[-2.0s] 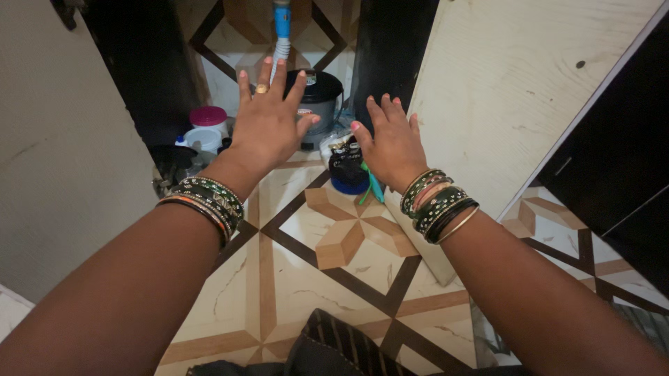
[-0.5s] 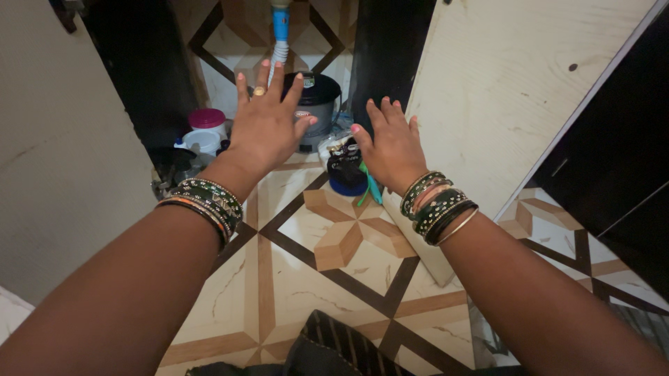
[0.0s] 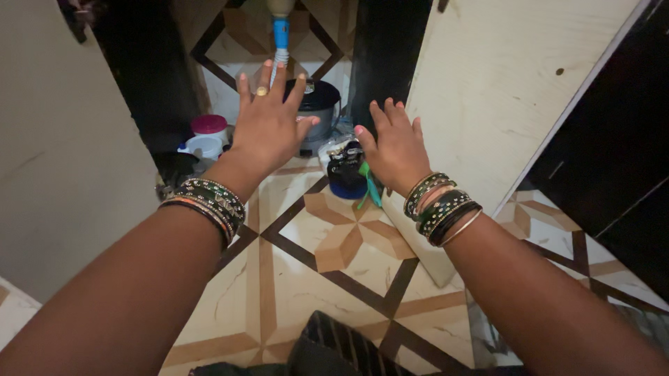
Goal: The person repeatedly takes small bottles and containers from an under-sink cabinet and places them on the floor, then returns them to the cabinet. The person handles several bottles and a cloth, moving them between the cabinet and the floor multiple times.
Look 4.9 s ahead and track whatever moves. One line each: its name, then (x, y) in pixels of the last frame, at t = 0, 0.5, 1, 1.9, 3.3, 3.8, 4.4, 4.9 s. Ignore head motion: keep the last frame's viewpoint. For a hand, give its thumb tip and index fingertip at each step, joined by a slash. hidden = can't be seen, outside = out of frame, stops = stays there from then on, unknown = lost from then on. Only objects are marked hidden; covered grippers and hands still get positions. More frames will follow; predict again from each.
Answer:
small blue bottle with white cap: hidden hidden (211, 211) (211, 211) hidden hidden hidden (169, 200)
left hand: (315, 120)/(300, 76) (309, 108)/(289, 57) (279, 113)/(257, 56) (201, 193)/(191, 151) (187, 220)/(187, 195) (184, 219)/(186, 200) (182, 224)/(188, 209) (174, 205)/(178, 191)
right hand: (360, 131)/(376, 104) (351, 125)/(369, 93) (299, 151)/(313, 105) (232, 194)/(239, 158) (198, 219)/(200, 192) (196, 219)/(201, 191) (204, 224)/(202, 197) (195, 220)/(186, 190)

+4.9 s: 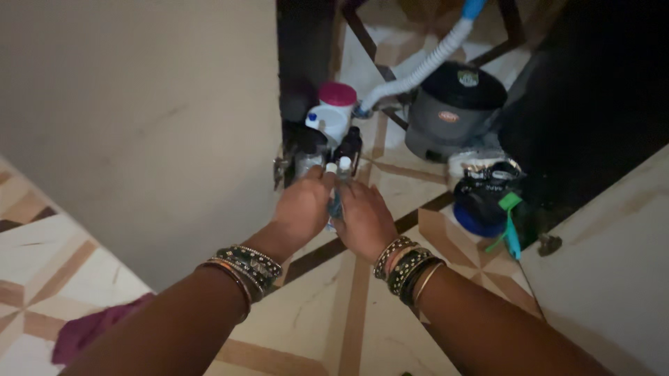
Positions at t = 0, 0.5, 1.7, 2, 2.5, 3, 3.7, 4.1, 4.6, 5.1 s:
small blue bottle with white cap: (333, 206) (332, 206) outside outside outside outside outside outside outside outside
left hand: (322, 199)/(330, 185) (326, 202)/(329, 171) outside outside outside outside outside outside outside (246, 243)/(217, 188)
right hand: (337, 223)/(338, 186) (322, 227)/(338, 183) outside outside outside outside outside outside outside (176, 328)/(175, 204)

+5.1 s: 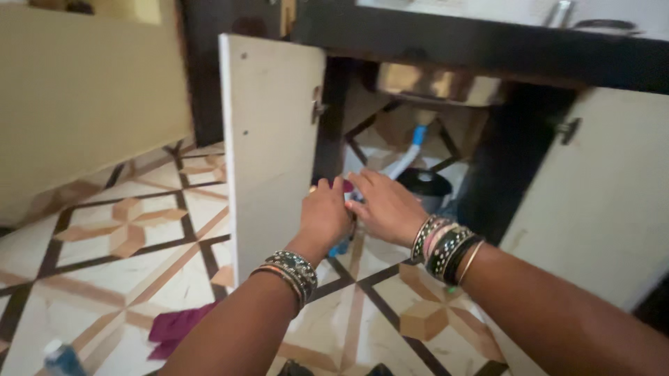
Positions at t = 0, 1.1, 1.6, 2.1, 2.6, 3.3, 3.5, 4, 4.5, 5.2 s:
clear spray bottle with black trigger: (333, 229) (333, 229) (333, 229) (333, 229) (335, 229) (340, 242) (336, 247) (342, 235) (313, 219) (192, 244)
left hand: (349, 207)/(339, 185) (349, 242)/(344, 223) (350, 250)/(346, 234) (339, 227)/(341, 205) (344, 213)/(343, 191) (342, 228)/(345, 221) (338, 231)/(339, 220) (351, 204)/(353, 185) (310, 170)/(278, 140) (182, 216)/(173, 193)
right hand: (350, 206)/(352, 172) (366, 244)/(370, 223) (368, 242)/(373, 218) (360, 238)/(364, 216) (355, 234)/(359, 212) (347, 237)/(354, 214) (345, 237)/(355, 213) (335, 235)/(350, 211) (303, 212)/(328, 192) (176, 239)/(203, 203)

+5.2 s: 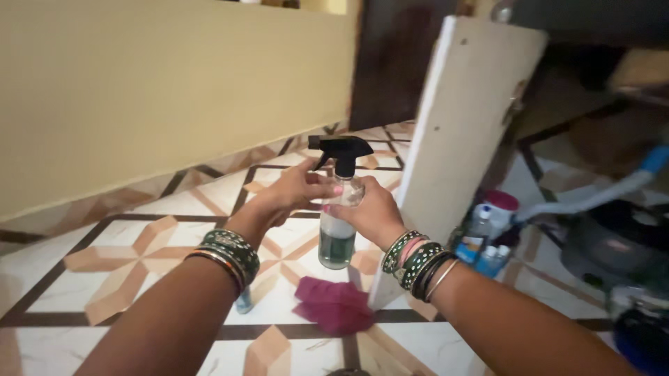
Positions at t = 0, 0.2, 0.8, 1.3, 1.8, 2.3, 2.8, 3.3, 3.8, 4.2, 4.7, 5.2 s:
clear spray bottle with black trigger: (339, 219) (319, 228) (269, 241) (256, 266) (252, 268) (257, 274) stops
left hand: (338, 190)/(333, 168) (330, 213)/(320, 182) (288, 228)/(266, 215) (271, 254)/(248, 241) (267, 259)/(235, 250) (259, 285)/(265, 280) (357, 237)/(353, 239) (492, 223)/(475, 229) (529, 237)/(508, 230) (530, 247)/(510, 237) (487, 245)/(494, 229) (475, 242)/(483, 228)
right hand: (328, 210)/(356, 183) (307, 223)/(332, 195) (297, 245)/(310, 215) (305, 249)/(317, 226) (311, 245)/(321, 226) (335, 230)/(343, 211) (384, 230)/(393, 211) (499, 219)/(515, 197) (555, 253)/(569, 233) (551, 263)/(564, 247) (535, 265)/(547, 246) (504, 247)/(517, 223)

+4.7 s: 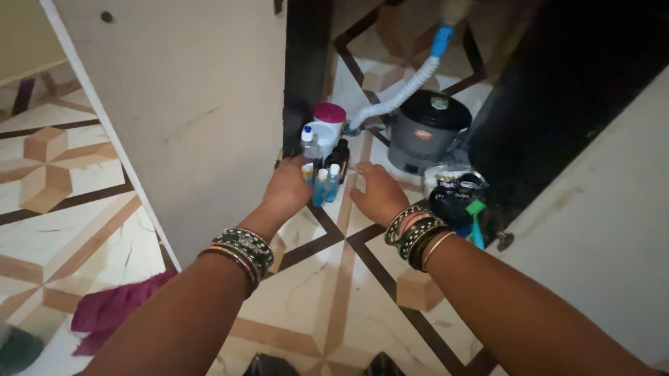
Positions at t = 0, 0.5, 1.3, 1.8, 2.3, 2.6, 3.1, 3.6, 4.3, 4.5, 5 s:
clear dish soap bottle with blue and white cap: (308, 159) (308, 159) (312, 156) (307, 159) (307, 158) (313, 144) (326, 127) (309, 142) (151, 197) (36, 198) outside
left hand: (303, 182)/(307, 160) (297, 177)/(302, 159) (298, 167)/(300, 151) (296, 171)/(298, 155) (297, 170)/(296, 155) (299, 168)/(300, 151) (303, 157)/(304, 132) (304, 162)/(291, 103) (159, 169)/(107, 119) (58, 152)/outside outside
right hand: (350, 190)/(359, 165) (324, 175)/(332, 145) (323, 151)/(312, 118) (308, 148)/(302, 116) (315, 152)/(314, 135) (323, 134)/(327, 117) (340, 118)/(347, 99) (313, 139)/(315, 103) (144, 144)/(124, 76) (68, 170)/(50, 88) (34, 244)/(30, 184)

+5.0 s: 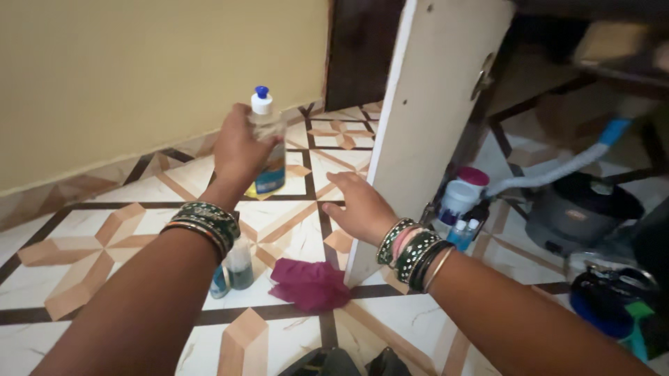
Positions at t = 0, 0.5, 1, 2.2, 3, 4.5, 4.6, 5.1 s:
clear dish soap bottle with blue and white cap: (264, 153) (203, 173) (183, 218) (185, 248) (185, 248) hidden hidden hidden
left hand: (279, 137)/(251, 113) (215, 172)/(183, 156) (189, 216)/(161, 206) (175, 233)/(146, 219) (393, 162)/(386, 130) (487, 224)/(475, 200) (482, 224)/(473, 204) (461, 235)/(456, 212)
right hand: (326, 207)/(330, 174) (306, 223)/(308, 194) (306, 231)/(307, 203) (317, 226)/(319, 198) (428, 190)/(434, 157) (514, 245)/(520, 222) (513, 250)/(519, 227) (501, 266)/(505, 243)

